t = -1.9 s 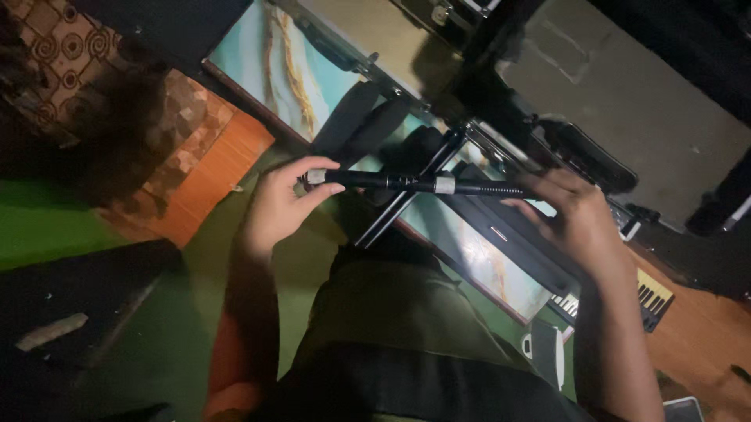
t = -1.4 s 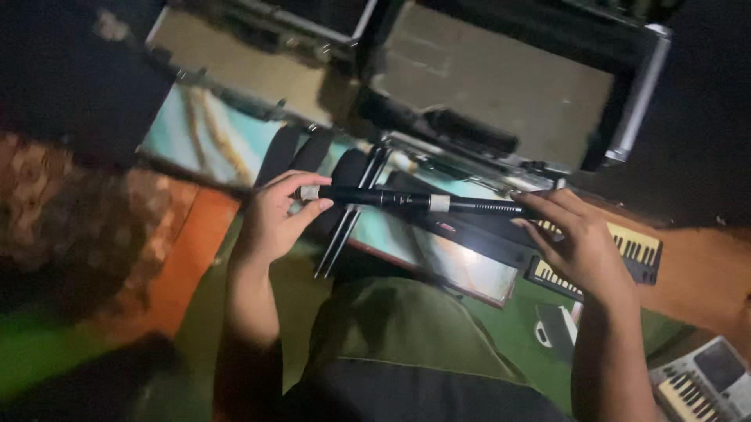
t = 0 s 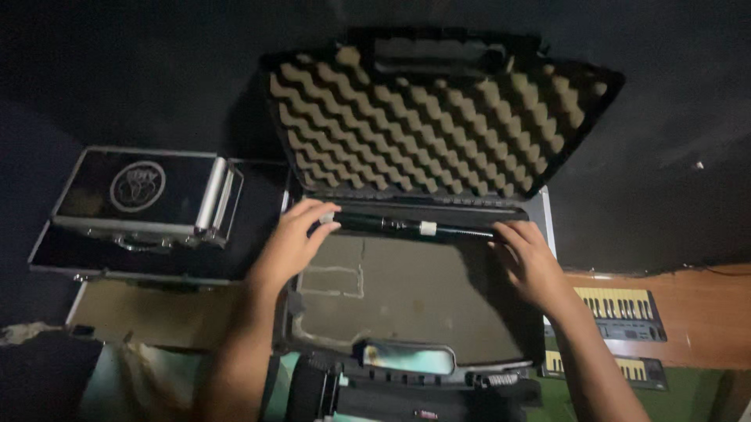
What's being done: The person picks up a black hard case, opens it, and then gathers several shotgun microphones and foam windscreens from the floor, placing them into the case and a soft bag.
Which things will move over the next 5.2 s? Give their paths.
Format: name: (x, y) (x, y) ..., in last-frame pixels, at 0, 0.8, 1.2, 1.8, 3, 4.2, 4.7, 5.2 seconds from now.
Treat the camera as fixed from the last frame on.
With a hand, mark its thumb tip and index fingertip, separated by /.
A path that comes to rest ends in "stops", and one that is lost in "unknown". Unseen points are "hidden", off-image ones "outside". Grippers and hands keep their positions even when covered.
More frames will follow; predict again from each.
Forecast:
long black slotted foam insert: (422, 394) (422, 394) (422, 394) (422, 394) (422, 394) (422, 394) (422, 394) (446, 396)
left hand: (336, 224)/(336, 207) (329, 218)/(331, 210) (329, 214)/(332, 208) (341, 230)/(333, 207) outside outside outside (366, 382)/(357, 373)
right hand: (499, 254)/(496, 226) (490, 234)/(493, 216) (481, 245)/(489, 223) (481, 243)/(487, 228) outside outside outside (532, 409)/(543, 397)

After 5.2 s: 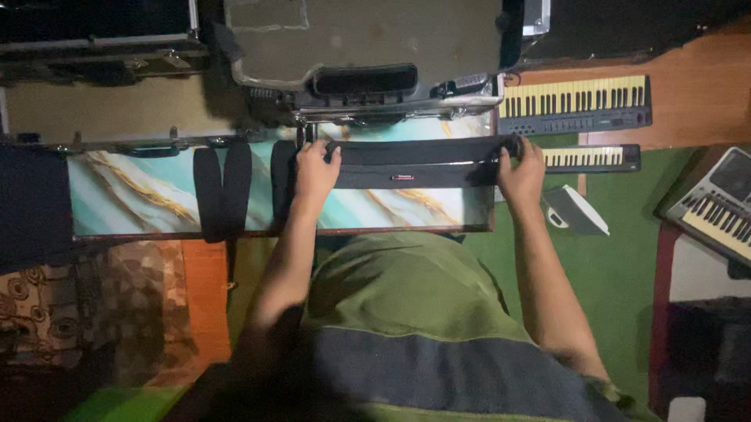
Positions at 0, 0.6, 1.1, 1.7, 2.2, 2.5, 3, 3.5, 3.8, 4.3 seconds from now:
long black slotted foam insert: (420, 152) (422, 151) (425, 174) (398, 105) outside outside outside outside outside outside
left hand: (338, 147)/(328, 141) (333, 148)/(322, 146) (265, 180)/(259, 172) (225, 105)/(208, 99) outside outside outside outside outside outside
right hand: (504, 147)/(516, 135) (514, 148)/(523, 146) (582, 166)/(591, 165) (568, 90)/(583, 70) outside outside outside outside outside outside

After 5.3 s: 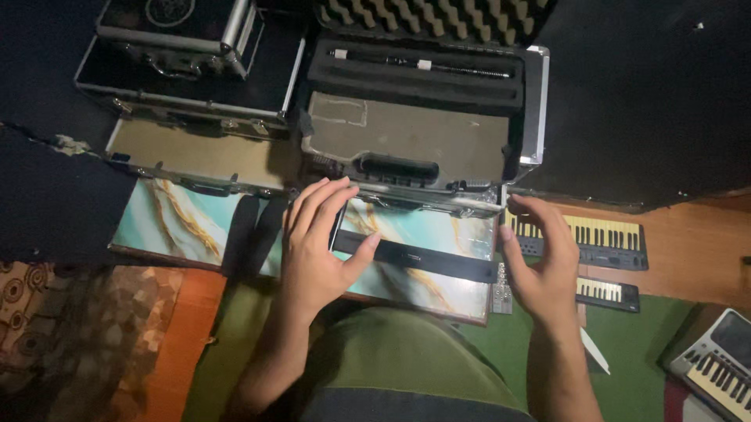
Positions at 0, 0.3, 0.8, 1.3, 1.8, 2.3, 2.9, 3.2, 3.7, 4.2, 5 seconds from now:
black shotgun microphone with one tape band: (322, 257) (322, 257) (322, 257) (320, 263) (340, 261) (338, 259) (301, 257) (298, 257) (373, 226) (443, 221) (423, 125)
left hand: (374, 234)/(353, 189) (341, 261)/(317, 224) (245, 328)/(212, 310) (289, 311)/(279, 310) (316, 301)/(310, 302) (308, 296)/(301, 298) (241, 312)/(240, 311) (214, 315)/(206, 301) (279, 248)/(279, 229) (358, 204)/(363, 182) (349, 106)/(351, 92)
right hand: (506, 228)/(518, 198) (478, 242)/(483, 211) (362, 241)/(352, 219) (338, 233)/(332, 219) (348, 214)/(351, 216) (346, 214)/(348, 216) (334, 203)/(326, 193) (368, 210)/(356, 192) (472, 221)/(471, 197) (546, 257)/(559, 234) (509, 138)/(517, 114)

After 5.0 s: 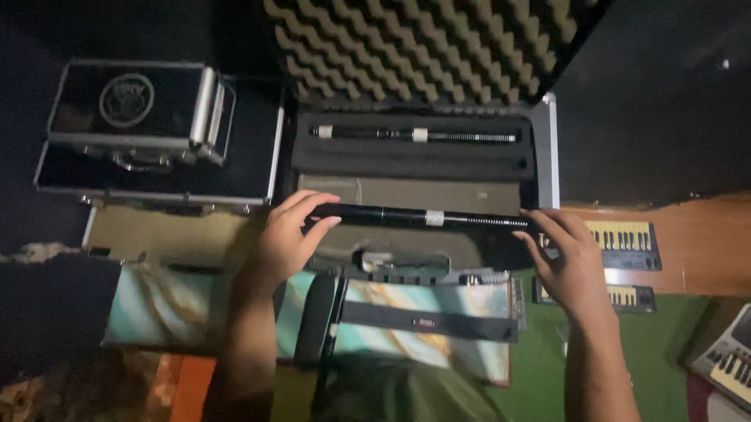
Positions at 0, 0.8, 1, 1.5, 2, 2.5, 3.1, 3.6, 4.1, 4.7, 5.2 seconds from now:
black shotgun microphone with one tape band: (419, 218) (410, 157) (408, 163) (409, 166) (410, 170) (410, 170) hidden hidden hidden hidden hidden
small black and red battery: (425, 322) (425, 322) (425, 322) (425, 322) (425, 322) (425, 322) (422, 327) (420, 324) (415, 361) (415, 363) (418, 356)
left hand: (335, 222)/(335, 202) (331, 161)/(332, 140) (320, 154)/(319, 148) (318, 161)/(319, 158) (333, 277)/(328, 250) (381, 399)/(383, 382) (415, 331)/(410, 327) (419, 331)/(414, 325) (410, 370)/(408, 360) (405, 374)/(399, 351) (374, 390)/(365, 363)
right hand: (518, 237)/(524, 210) (500, 172)/(508, 156) (504, 179)/(509, 162) (502, 186)/(504, 171) (531, 280)/(539, 253) (500, 391)/(503, 371) (435, 337)/(436, 329) (433, 339)/(432, 326) (433, 372)/(429, 360) (431, 371)/(433, 353) (492, 393)/(497, 372)

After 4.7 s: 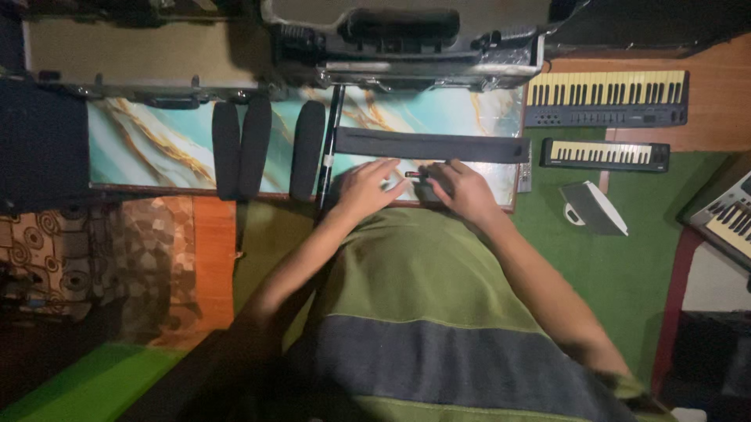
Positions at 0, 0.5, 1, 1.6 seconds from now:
small black and red battery: (415, 175) (418, 157) (418, 157) hidden
left hand: (404, 182)/(398, 159) (369, 162)/(357, 132) (350, 135)/(339, 124) (330, 137)/(323, 133)
right hand: (433, 181)/(436, 164) (499, 169)/(507, 146) (516, 149)/(534, 140) (538, 148)/(542, 144)

